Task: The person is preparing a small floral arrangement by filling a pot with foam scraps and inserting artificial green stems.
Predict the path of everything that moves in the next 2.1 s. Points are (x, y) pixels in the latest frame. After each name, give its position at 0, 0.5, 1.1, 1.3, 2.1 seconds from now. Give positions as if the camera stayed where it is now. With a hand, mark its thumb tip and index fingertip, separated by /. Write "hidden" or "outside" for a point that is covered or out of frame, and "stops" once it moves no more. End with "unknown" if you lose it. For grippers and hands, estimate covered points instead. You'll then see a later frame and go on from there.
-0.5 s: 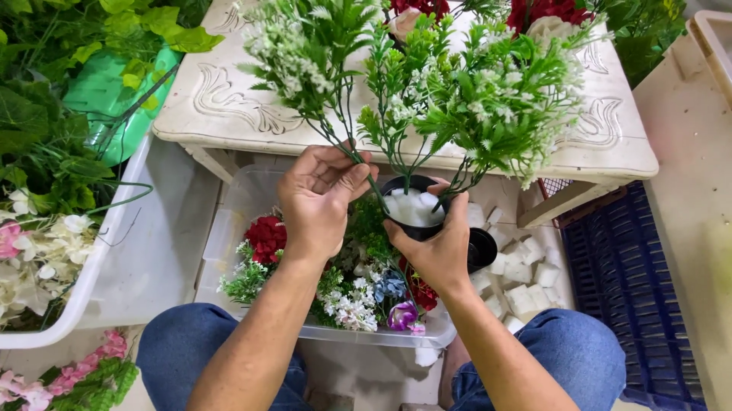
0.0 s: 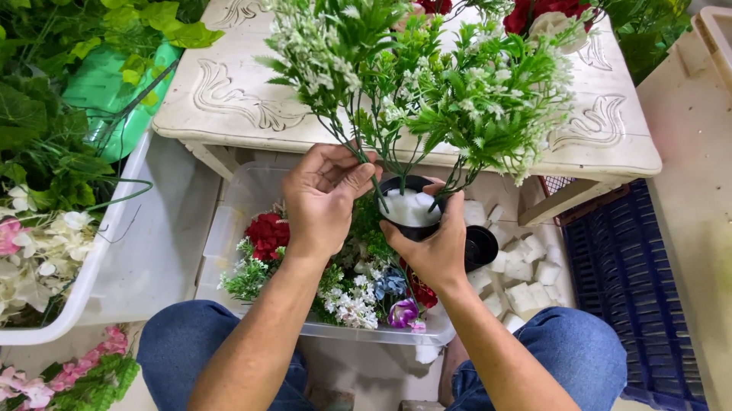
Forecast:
artificial green stem with white blossoms: (332, 73) (341, 74) (360, 85) (364, 89) (379, 98)
left hand: (368, 163)/(358, 154) (374, 170)/(362, 159) (379, 175)/(371, 168) (380, 175)/(373, 169) (391, 180)/(386, 175)

